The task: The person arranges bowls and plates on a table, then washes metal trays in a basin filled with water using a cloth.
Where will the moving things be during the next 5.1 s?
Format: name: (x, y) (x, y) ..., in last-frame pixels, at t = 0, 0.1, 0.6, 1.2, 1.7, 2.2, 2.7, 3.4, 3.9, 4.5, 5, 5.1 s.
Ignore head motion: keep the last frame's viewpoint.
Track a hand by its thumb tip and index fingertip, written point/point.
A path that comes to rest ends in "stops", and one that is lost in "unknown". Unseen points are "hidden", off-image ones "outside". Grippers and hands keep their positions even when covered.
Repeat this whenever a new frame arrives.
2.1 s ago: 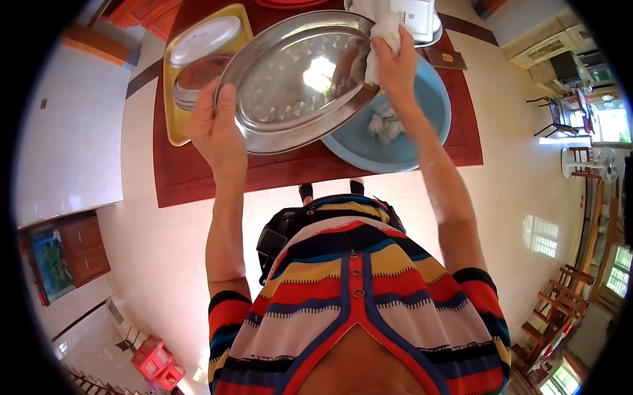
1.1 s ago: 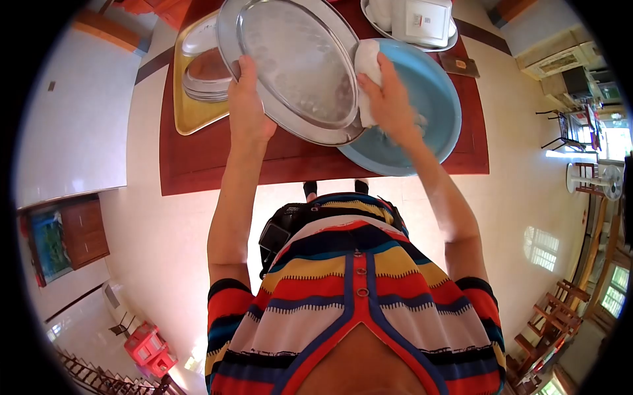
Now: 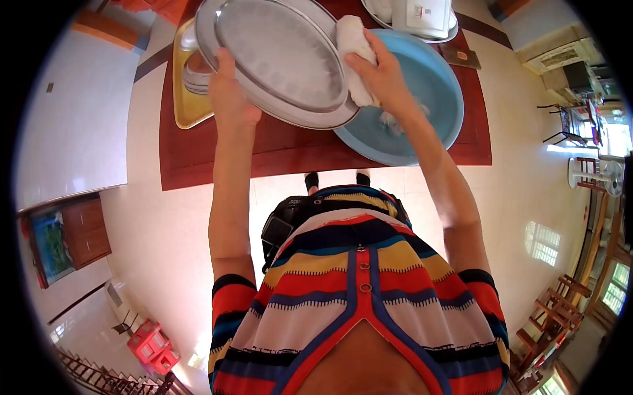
oval steel tray: (279, 54) (280, 49) (308, 20) (303, 62) (240, 105) (179, 167) (173, 168) (176, 166) (180, 161) stops
oval steel tray: (198, 64) (198, 64) (198, 64) (198, 64) (198, 64) (198, 64) (198, 64) (198, 64) (198, 64) (198, 64) (182, 59) (183, 58)
white cloth with yellow trim: (355, 57) (365, 60) (341, 102) (473, 103) (472, 136) stops
left hand: (222, 48)/(241, 41) (225, 44)/(241, 37) (289, 31)/(283, 25) (245, 58)/(249, 51) (192, 119)/(209, 105) (157, 183)/(166, 172) (155, 182)/(164, 172) (156, 181)/(167, 184) (164, 180)/(174, 188) (161, 116)/(166, 118) (189, 60)/(189, 61) (191, 60)/(190, 60)
right hand: (348, 57)/(357, 36) (356, 53)/(361, 43) (347, 77)/(335, 78) (473, 114)/(479, 102) (440, 96)/(439, 77) (216, 156)/(223, 160) (201, 162)/(208, 163) (205, 158)/(210, 159) (207, 151)/(213, 151) (214, 113)/(225, 112) (260, 63)/(271, 66) (260, 62)/(271, 65)

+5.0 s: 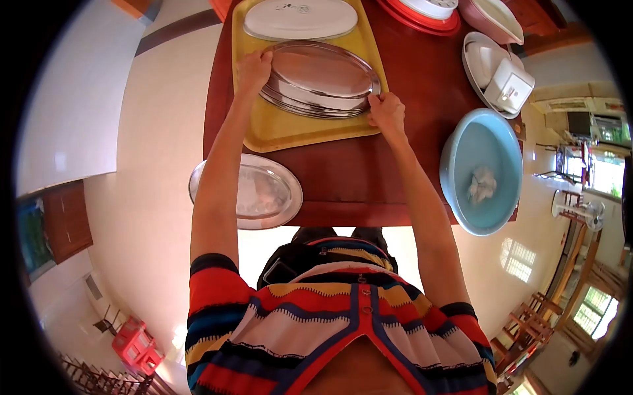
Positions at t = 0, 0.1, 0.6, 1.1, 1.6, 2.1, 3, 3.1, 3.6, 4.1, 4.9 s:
oval steel tray: (320, 71) (322, 71) (323, 72) (323, 73) (364, 76) (533, 188) (499, 196) (497, 194) (511, 204) (492, 187) (487, 188)
wet white washcloth: (482, 185) (482, 185) (482, 185) (482, 185) (482, 185) (482, 185) (517, 201) (517, 199) (488, 157) (484, 153) (477, 143)
left hand: (268, 54)/(263, 54) (270, 54)/(263, 53) (270, 52)/(264, 51) (271, 56)/(265, 56) (264, 48)/(267, 40) (517, 182)/(521, 155) (470, 219)/(481, 222) (466, 218)/(477, 222) (486, 214)/(499, 193) (472, 203)/(471, 189) (467, 203)/(468, 177)
right hand: (371, 96)/(377, 102) (372, 95)/(378, 101) (374, 96)/(377, 100) (369, 97)/(368, 99) (434, 110)/(431, 102) (494, 181)/(498, 166) (519, 203)/(524, 197) (523, 199)/(527, 192) (490, 161)/(495, 151) (482, 160)/(488, 150) (474, 153)/(477, 141)

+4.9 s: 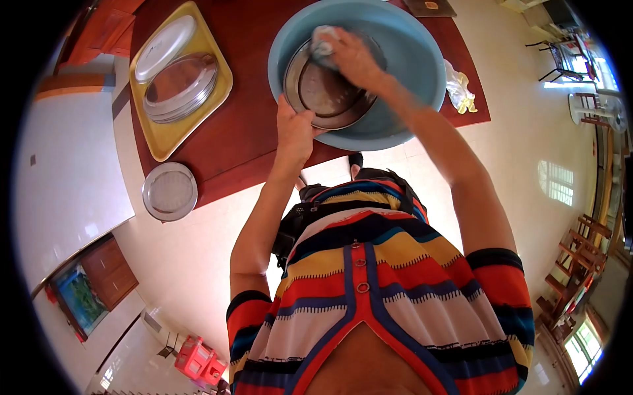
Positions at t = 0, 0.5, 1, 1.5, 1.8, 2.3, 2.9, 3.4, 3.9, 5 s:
oval steel tray: (331, 81) (335, 78) (340, 79) (338, 82) (343, 81) (344, 79) (343, 80) (346, 81) (340, 79) (340, 78)
wet white washcloth: (324, 42) (348, 87) (314, 57) (345, 40) (312, 73) (371, 72) (341, 46) (353, 97) (369, 49) (370, 60)
right hand: (333, 55)/(320, 40) (361, 102)/(344, 90) (321, 71)/(308, 53) (345, 53)/(341, 38) (317, 90)/(305, 72) (376, 90)/(369, 72) (329, 61)/(328, 44) (361, 123)/(346, 105) (368, 63)/(363, 46) (369, 77)/(365, 59)

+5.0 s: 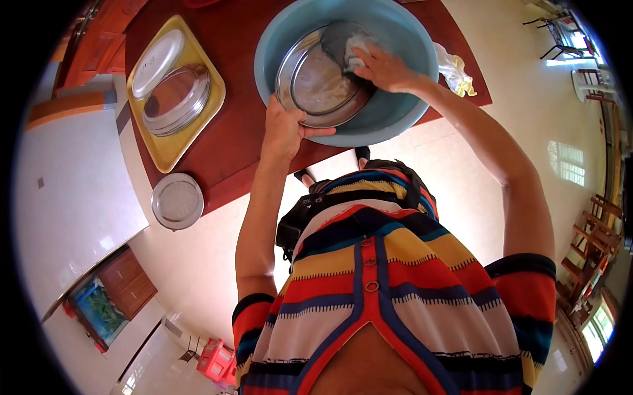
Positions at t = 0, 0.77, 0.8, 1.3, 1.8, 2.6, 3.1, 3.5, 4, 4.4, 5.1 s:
oval steel tray: (325, 75) (329, 74) (329, 75) (325, 77) (332, 74) (328, 76) (329, 75) (331, 71) (322, 59) (310, 56) (338, 68)
white cloth with yellow trim: (455, 72) (455, 72) (455, 72) (455, 72) (455, 72) (455, 72) (455, 72) (455, 72) (455, 72) (455, 64) (252, 86)
wet white washcloth: (358, 52) (309, 95) (313, 96) (346, 40) (294, 84) (356, 42) (309, 92) (369, 93) stops
left hand: (304, 114)/(299, 84) (304, 114)/(302, 84) (304, 114)/(302, 83) (304, 114)/(296, 84) (304, 115)/(300, 84) (306, 113)/(298, 84) (304, 114)/(298, 84) (304, 109)/(299, 78) (277, 120)/(274, 81) (270, 113)/(263, 70) (282, 111)/(284, 75)
right hand: (358, 70)/(353, 51) (319, 113)/(308, 97) (326, 116)/(314, 100) (345, 55)/(341, 44) (301, 100)/(288, 85) (353, 60)/(346, 55) (317, 105)/(305, 92) (371, 98)/(368, 88) (457, 52)/(450, 34) (453, 55)/(452, 38) (293, 89)/(250, 73)

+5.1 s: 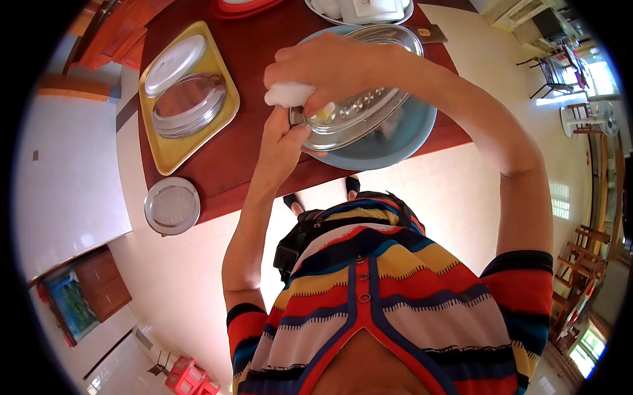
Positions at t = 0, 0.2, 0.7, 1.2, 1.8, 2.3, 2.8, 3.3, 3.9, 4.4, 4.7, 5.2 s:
oval steel tray: (358, 97) (348, 92) (335, 75) (334, 51) (328, 37) (296, 53) (278, 50) (317, 64) (288, 65) (282, 58) (314, 58) (362, 72)
white cloth with yellow trim: (295, 97) (301, 69) (395, 25) (374, 56) (374, 74) (376, 73) (357, 94) (341, 45) (322, 81) (395, 94) (418, 95) (423, 100)
left hand: (305, 126)/(310, 96) (298, 130)/(300, 93) (288, 131)/(283, 90) (313, 112)/(298, 75) (287, 72)/(261, 55) (243, 37)/(245, 31) (229, 53)/(235, 50) (275, 61)/(283, 56) (221, 69)/(243, 59) (206, 67)/(223, 56) (251, 60)/(251, 55) (298, 61)/(297, 61)
right hand: (320, 108)/(284, 87) (314, 89)/(286, 64) (379, 13)/outside (380, 40)/(372, 38) (369, 55)/(365, 46) (361, 67)/(360, 46) (354, 85)/(363, 70) (320, 64)/(349, 28) (337, 107)/(314, 91) (409, 55)/(384, 51) (436, 63)/(407, 46) (388, 81)/(371, 69)

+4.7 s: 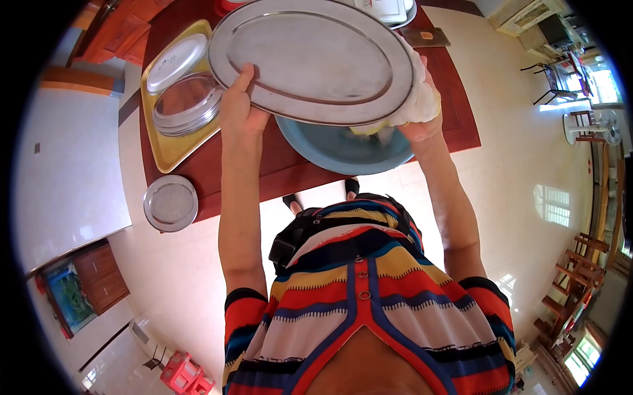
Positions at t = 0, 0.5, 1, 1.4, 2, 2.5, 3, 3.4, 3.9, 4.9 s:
oval steel tray: (312, 61) (360, 77) (322, 81) (298, 76) (246, 98) (175, 168) (160, 209) (165, 204) (168, 204) (170, 202)
white cloth with yellow trim: (415, 101) (421, 106) (426, 111) (471, 93) (433, 127) (416, 152) (416, 152) hidden hidden hidden
left hand: (248, 62)/(249, 57) (295, 65)/(295, 64) (264, 72)/(263, 66) (244, 75)/(239, 68) (197, 115)/(199, 108) (145, 188)/(151, 176) (139, 227)/(148, 233) (146, 220)/(153, 227) (149, 218)/(154, 226) (151, 215)/(152, 228)
right hand: (435, 69)/(406, 51) (386, 86)/(370, 72) (428, 85)/(408, 67) (496, 89)/(478, 70) (427, 86)/(428, 76) (227, 153)/(233, 153) (189, 199)/(197, 195) (191, 199)/(200, 189) stops

